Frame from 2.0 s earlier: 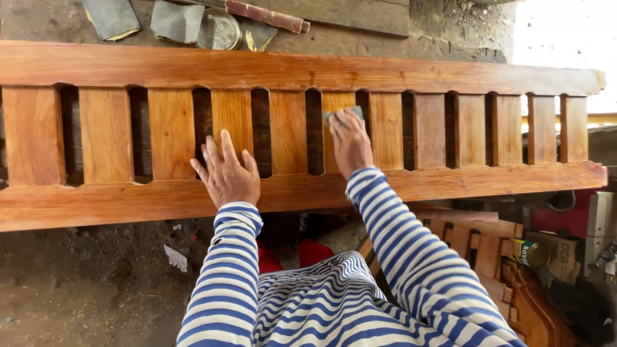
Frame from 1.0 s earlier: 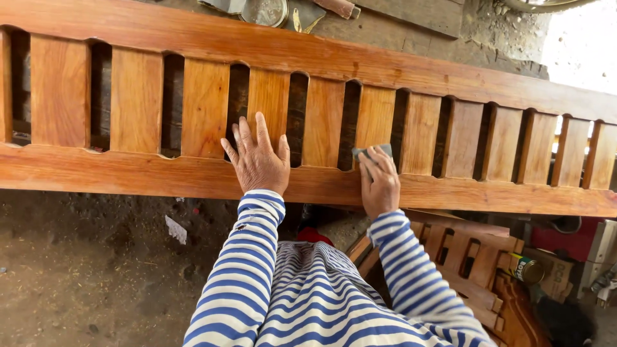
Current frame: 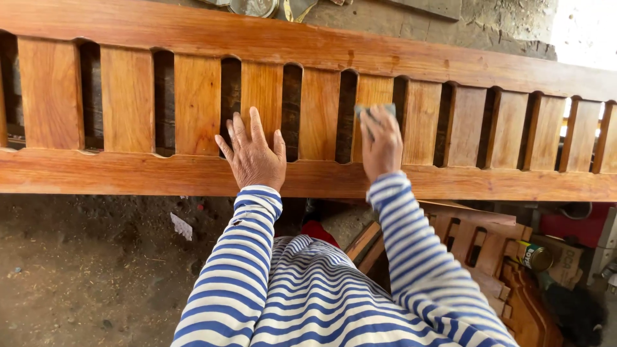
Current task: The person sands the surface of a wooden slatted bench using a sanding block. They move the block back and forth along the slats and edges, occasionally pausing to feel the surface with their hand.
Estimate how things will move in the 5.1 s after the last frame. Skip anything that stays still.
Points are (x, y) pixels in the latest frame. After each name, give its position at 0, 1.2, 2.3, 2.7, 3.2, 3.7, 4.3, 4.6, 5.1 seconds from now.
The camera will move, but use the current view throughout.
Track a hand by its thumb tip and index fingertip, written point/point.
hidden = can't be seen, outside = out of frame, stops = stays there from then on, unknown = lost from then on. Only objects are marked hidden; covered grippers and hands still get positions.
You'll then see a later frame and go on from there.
grey sanding block: (375, 115) (418, 71) (424, 78) (401, 101) (381, 93) (380, 92) (380, 107) (373, 124) (374, 92)
right hand: (364, 122)/(362, 113) (407, 78)/(406, 66) (406, 82)/(409, 85) (396, 113)/(403, 122) (369, 107)/(369, 91) (369, 108)/(365, 93) (365, 118)/(365, 107) (358, 138)/(356, 123) (358, 105)/(358, 93)

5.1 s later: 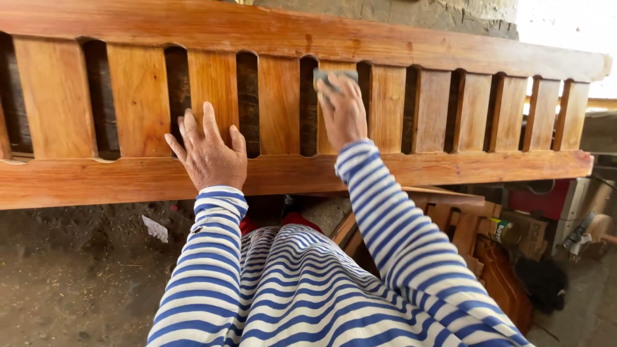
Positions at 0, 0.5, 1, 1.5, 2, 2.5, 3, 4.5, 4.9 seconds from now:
grey sanding block: (335, 81) (338, 81) (340, 143) (344, 137) (350, 113) (338, 106) (329, 119) hidden (344, 108)
right hand: (320, 96)/(319, 83) (326, 92)/(326, 82) (334, 153)/(327, 145) (335, 151)/(336, 114) (346, 105)/(367, 81) (323, 98)/(330, 99) (319, 103)/(332, 123) (323, 68)/(333, 93) (343, 56)/(355, 78)

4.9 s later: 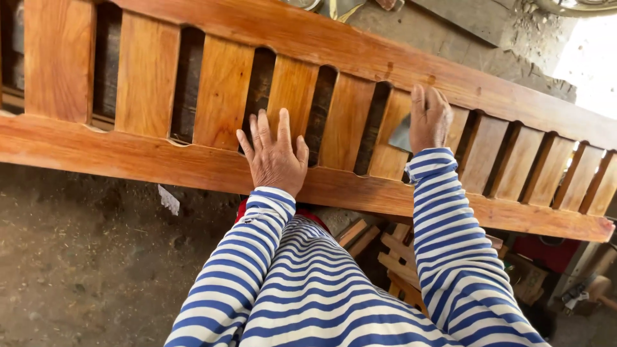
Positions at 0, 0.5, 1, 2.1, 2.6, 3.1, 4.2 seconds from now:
grey sanding block: (404, 134) (403, 127) (394, 169) (361, 193) (390, 140) (401, 109) (399, 114)
left hand: (299, 139)/(282, 111) (299, 141)/(281, 113) (301, 143)/(286, 112) (360, 189)/(359, 175) (381, 153)/(402, 138) (400, 123)/(405, 110) (393, 129)/(405, 113)
right hand: (418, 86)/(421, 108) (374, 140)/(403, 112) (380, 176)/(382, 160) (377, 195)/(375, 192) (460, 185)/(468, 177) (442, 179)/(453, 167) (443, 182)/(453, 169)

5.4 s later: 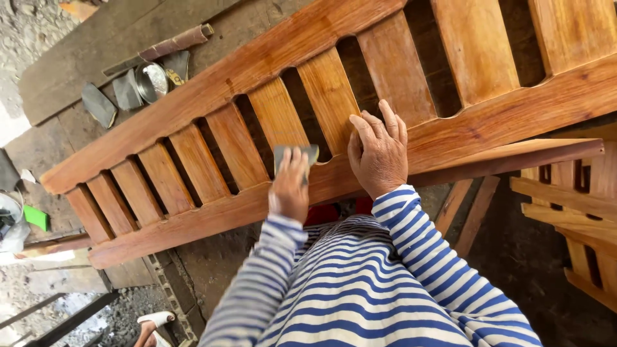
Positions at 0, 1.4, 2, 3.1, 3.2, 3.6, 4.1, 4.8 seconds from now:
grey sanding block: (295, 160) (267, 98) (268, 110) (275, 107) (289, 154) (266, 98) (262, 103) (267, 118)
left hand: (304, 173)/(306, 157) (281, 99)/(275, 89) (283, 123)/(276, 102) (288, 127)/(284, 101) (298, 169)/(298, 149) (279, 108)/(274, 93) (276, 119)/(271, 98) (279, 127)/(274, 114)

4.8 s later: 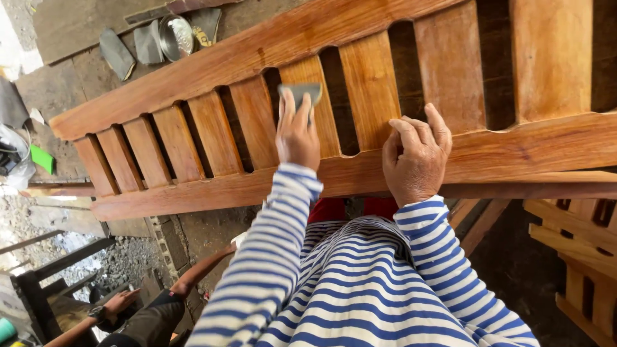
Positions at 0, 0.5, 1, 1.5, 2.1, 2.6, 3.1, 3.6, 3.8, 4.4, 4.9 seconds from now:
grey sanding block: (300, 98) (308, 126) (322, 141) (325, 139) (326, 141) (315, 142) (306, 96) (307, 88) (313, 118) (316, 118) (312, 83)
left hand: (311, 110)/(308, 96) (315, 143)/(314, 124) (323, 159)/(335, 144) (330, 162)/(342, 147) (327, 162)/(341, 147) (316, 160)/(324, 143) (314, 118)/(315, 98) (310, 112)/(312, 89) (320, 142)/(321, 121) (320, 147)/(322, 124) (323, 102)/(324, 88)
right hand: (396, 132)/(392, 123) (395, 134)/(390, 122) (394, 134)/(390, 123) (396, 135)/(393, 125) (399, 134)/(395, 126) (399, 136)/(396, 128) (400, 138)/(397, 131) (388, 152)/(380, 146) (389, 151)/(381, 144) (392, 152)/(381, 149) (394, 153)/(382, 151)

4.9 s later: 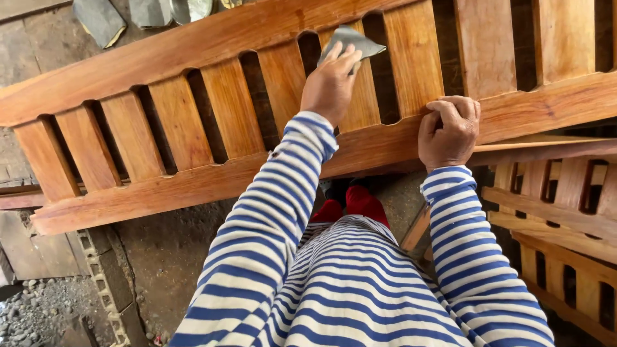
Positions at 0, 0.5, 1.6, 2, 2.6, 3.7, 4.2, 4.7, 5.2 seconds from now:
grey sanding block: (349, 48) (274, 127) (282, 84) (275, 65) (279, 61) (264, 64) (277, 105) (293, 127) (288, 135)
left hand: (359, 68)/(360, 53) (284, 139)/(286, 129) (296, 106)/(301, 76) (294, 76)/(294, 57) (302, 68)/(299, 54) (283, 70)/(282, 54) (290, 123)/(294, 97) (306, 146)/(313, 120) (300, 156)/(307, 130)

